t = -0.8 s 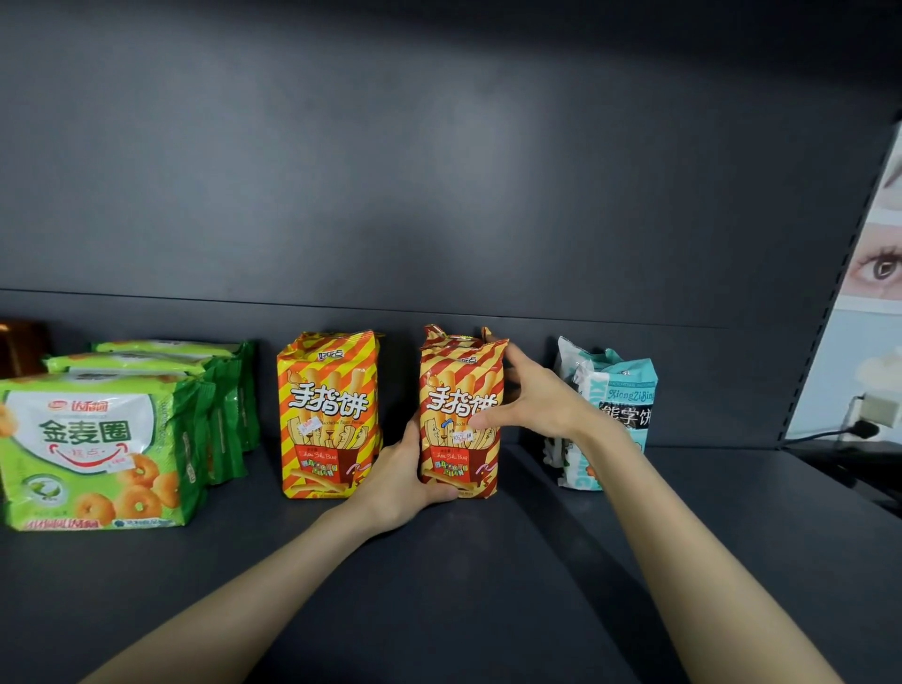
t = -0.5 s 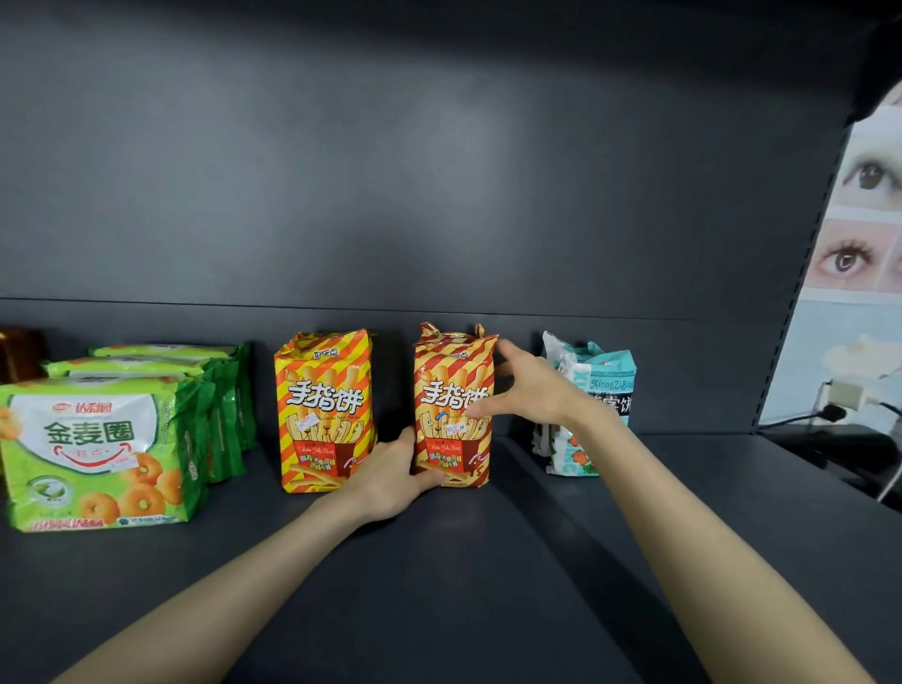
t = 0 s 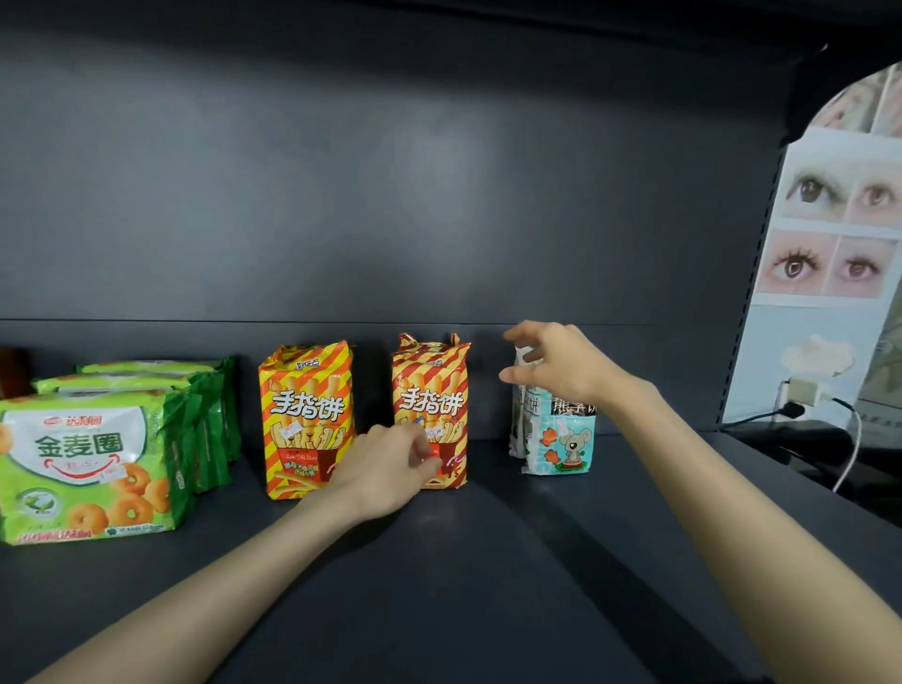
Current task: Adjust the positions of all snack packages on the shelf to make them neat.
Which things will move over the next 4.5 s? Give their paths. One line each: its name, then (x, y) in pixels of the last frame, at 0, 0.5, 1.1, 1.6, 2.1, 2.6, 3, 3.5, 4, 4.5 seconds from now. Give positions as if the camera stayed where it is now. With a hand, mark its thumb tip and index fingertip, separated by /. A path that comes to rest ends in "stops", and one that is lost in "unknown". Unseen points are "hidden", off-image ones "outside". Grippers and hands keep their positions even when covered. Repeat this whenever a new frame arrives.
left hand: (445, 450)/(432, 445) (547, 454)/(516, 404) (566, 442)/(530, 400) (554, 438)/(539, 409) (544, 440)/(520, 406) (541, 447)/(518, 404) (546, 454)/(513, 397) (543, 451)/(516, 399) (538, 450)/(515, 426) (518, 441)/(497, 423)
right hand: (499, 368)/(502, 328) (583, 373)/(578, 337) (582, 398)/(572, 346) (568, 397)/(563, 366) (560, 397)/(554, 360) (556, 396)/(558, 342) (556, 406)/(562, 344) (560, 414)/(556, 354) (563, 410)/(565, 342) (566, 404)/(558, 358)

